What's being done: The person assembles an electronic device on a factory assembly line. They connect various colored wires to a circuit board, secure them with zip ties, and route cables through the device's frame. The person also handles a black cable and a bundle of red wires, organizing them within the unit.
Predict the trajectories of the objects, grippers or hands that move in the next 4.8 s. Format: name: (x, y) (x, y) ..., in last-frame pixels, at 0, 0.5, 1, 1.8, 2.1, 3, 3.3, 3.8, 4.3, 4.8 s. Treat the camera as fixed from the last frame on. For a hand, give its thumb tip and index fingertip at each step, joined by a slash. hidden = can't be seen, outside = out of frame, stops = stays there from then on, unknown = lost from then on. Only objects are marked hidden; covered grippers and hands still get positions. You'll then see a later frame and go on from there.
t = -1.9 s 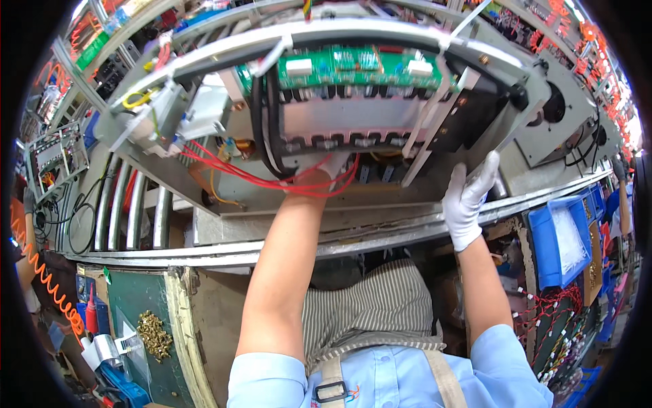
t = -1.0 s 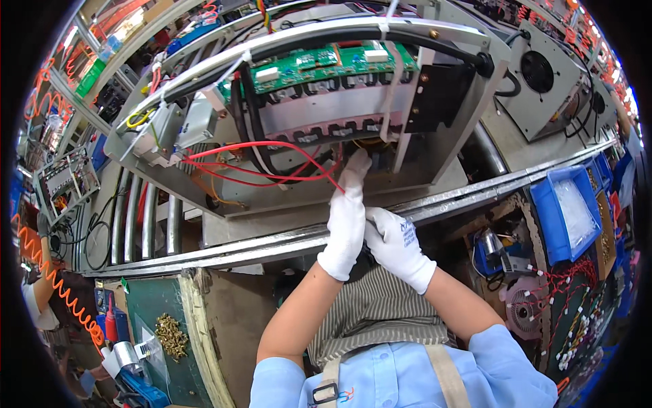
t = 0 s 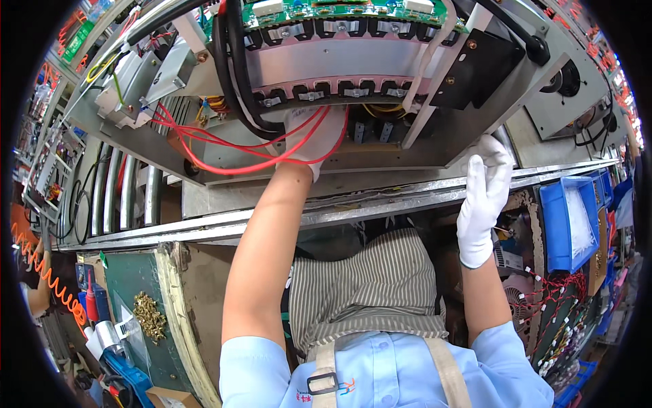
bundle of red wires: (255, 153) (249, 147) (242, 149) (234, 154) (235, 157) (250, 149) (239, 153) (248, 152) (284, 143) (284, 143)
left hand: (343, 98)/(339, 79) (343, 88)/(337, 69) (336, 90)/(332, 69) (331, 97)/(325, 73) (324, 106)/(322, 88) (339, 97)/(333, 74) (335, 96)/(330, 70) (351, 91)/(349, 66) (339, 219)/(342, 199) (167, 148)/(165, 125)
right hand: (477, 158)/(491, 138) (468, 144)/(492, 122) (460, 146)/(483, 123) (444, 132)/(458, 111) (441, 135)/(455, 119) (448, 137)/(459, 122) (443, 133)/(457, 114) (449, 138)/(458, 123) (451, 156)/(460, 143) (586, 205)/(586, 200)

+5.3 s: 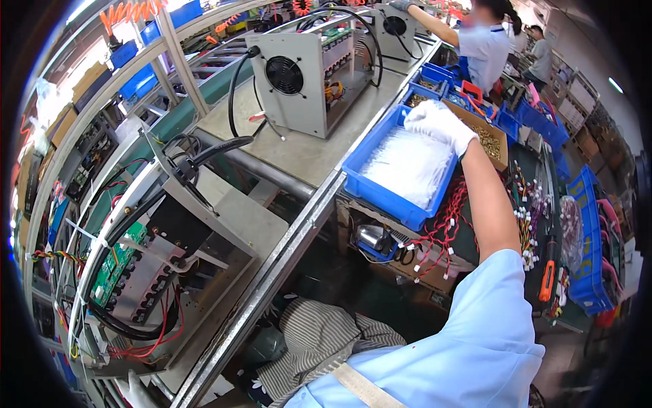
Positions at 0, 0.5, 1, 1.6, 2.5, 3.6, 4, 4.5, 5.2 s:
bunch of white zip ties: (416, 128) (420, 91) (230, 388) (218, 379) (132, 335) (88, 380) (85, 365) (103, 372) (103, 373)
white zip tie: hidden hidden hidden (214, 370) (127, 280) (115, 371) (102, 314) (88, 328) (89, 315)
left hand: (129, 370)/(120, 366) (132, 401)/(113, 388) (244, 383)/(258, 369) (230, 379)/(227, 368) (132, 328)/(130, 348) (90, 370)/(85, 362) (88, 356)/(91, 351) (83, 351)/(85, 345) (82, 351)/(84, 346)
right hand: (410, 128)/(411, 123) (440, 70)/(432, 71) (235, 392)/(217, 386) (217, 366)/(214, 370) (150, 277)/(145, 267) (128, 355)/(117, 360) (117, 302)/(104, 297) (92, 328)/(95, 329) (93, 316)/(95, 316)

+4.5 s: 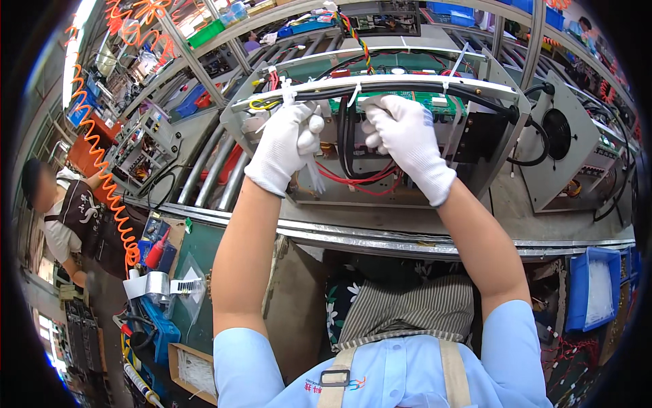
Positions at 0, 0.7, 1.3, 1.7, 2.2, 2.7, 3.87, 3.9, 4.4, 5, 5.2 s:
bunch of white zip ties: (301, 138) (299, 138) (308, 137) (296, 142) (208, 94) (206, 101) (198, 110) (197, 113) (227, 95) (187, 132) (178, 132)
white zip tie: (362, 104) (377, 100) (355, 105) (372, 107) (319, 75) (323, 76) hidden hidden hidden (297, 70) hidden
left hand: (308, 105)/(319, 106) (308, 104)/(318, 105) (311, 104)/(320, 105) (308, 112)/(316, 116) (217, 94)/(223, 94) (217, 102)/(231, 102) (207, 112)/(216, 104) (208, 115)/(215, 106) (226, 108)/(232, 97) (208, 114)/(227, 107) (192, 123)/(205, 112)
right hand: (372, 110)/(366, 113) (386, 107)/(379, 108) (366, 105)/(364, 106) (397, 108)/(388, 108) (350, 76)/(336, 75) (348, 80)/(341, 78) (325, 76)/(321, 75) (329, 78)/(323, 78) (355, 76)/(350, 77) (329, 84)/(326, 85) (345, 67)/(342, 61)

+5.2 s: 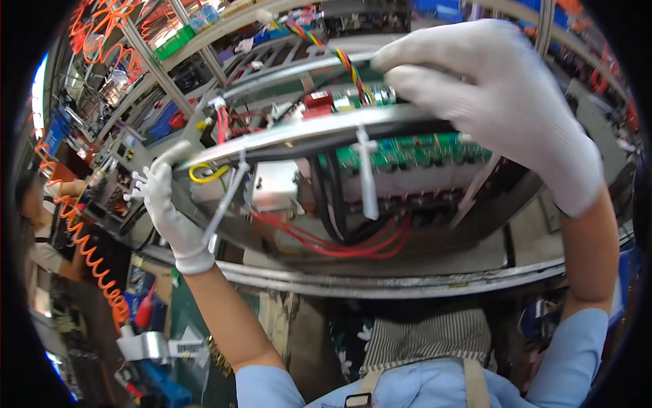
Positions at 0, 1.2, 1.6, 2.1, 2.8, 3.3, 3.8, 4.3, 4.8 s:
bunch of white zip ties: (141, 186) (260, 233) (254, 181) (271, 191) (294, 177) (295, 178) (294, 180) (288, 179) (313, 193)
white zip tie: hidden hidden (384, 161) (332, 151) (335, 183) (334, 184) (330, 187) (326, 183) (343, 189)
left hand: (157, 171)/(174, 149) (294, 204)/(295, 188) (267, 156)/(277, 150) (272, 154)/(276, 154) (320, 187)/(317, 185) (320, 191)/(306, 193) (326, 195)/(312, 196) (319, 192)/(299, 195) (330, 201)/(328, 207)
right hand: (402, 85)/(391, 74) (549, 184)/(541, 143) (422, 179)/(406, 161) (346, 156)/(342, 152) (349, 181)/(337, 167) (347, 182)/(340, 175) (342, 188)/(338, 184) (356, 209)/(347, 202) (348, 234)/(337, 206)

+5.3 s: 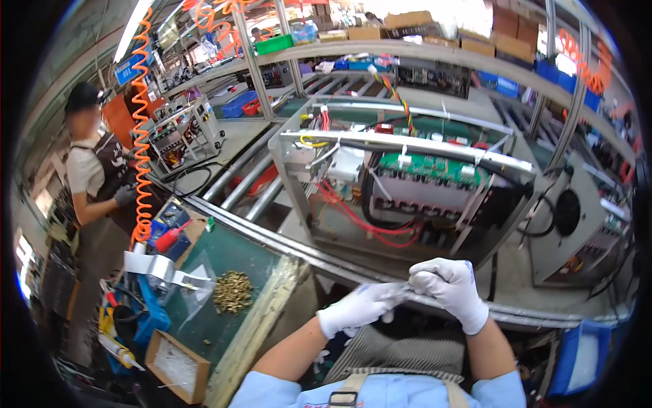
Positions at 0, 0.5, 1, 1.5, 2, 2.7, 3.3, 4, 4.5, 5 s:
bundle of red wires: (362, 222) (362, 222) (351, 192) (360, 198) (366, 207) (341, 187) (343, 188) (365, 198) (358, 193) (369, 209)
bunch of white zip ties: (387, 296) (342, 246) (364, 224) (336, 218) (351, 201) (356, 212) (358, 211) (362, 212) (364, 229) (338, 263)
white zip tie: (407, 286) (373, 235) (374, 213) (362, 207) (371, 203) (386, 210) (381, 210) (373, 214) (376, 207) (359, 219)
left hand: (389, 302)/(403, 294) (341, 247)/(347, 246) (360, 214)/(364, 218) (341, 217)/(342, 217) (352, 206)/(350, 211) (368, 213)/(372, 211) (362, 220)/(358, 220) (359, 221)/(366, 213) (367, 226)/(378, 213) (351, 260)/(360, 256)
right hand: (424, 274)/(420, 270) (391, 237)/(396, 229) (360, 223)/(367, 206) (366, 214)/(366, 203) (383, 198)/(376, 203) (384, 216)/(380, 212) (376, 218)/(375, 213) (384, 220)/(380, 212) (366, 218)/(376, 214) (377, 258)/(380, 239)

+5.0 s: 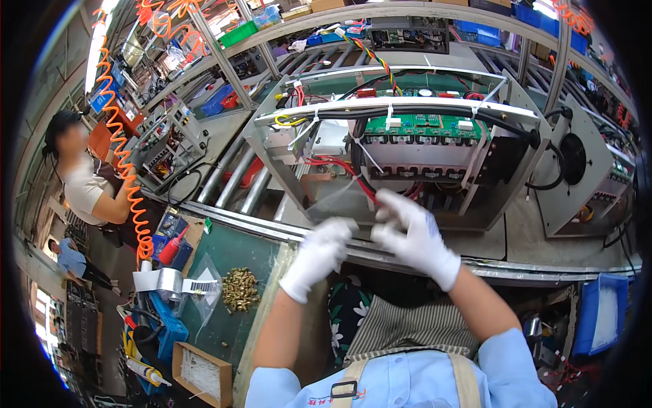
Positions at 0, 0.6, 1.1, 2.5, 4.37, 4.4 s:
bunch of white zip ties: (336, 243) (380, 270) (359, 253) (327, 182) (339, 198) (337, 193)
white zip tie: hidden (388, 263) (383, 233) (367, 193) (362, 200) (362, 197)
left hand: (348, 238)/(358, 232) (386, 280)/(395, 283) (364, 251)/(373, 238) (351, 198)/(353, 186) (356, 197)/(348, 194) (355, 195)/(344, 193)
right hand: (375, 232)/(376, 211) (393, 259)/(392, 259) (392, 227)/(396, 213) (379, 186)/(372, 187) (369, 209)/(368, 205) (366, 213)/(365, 208)

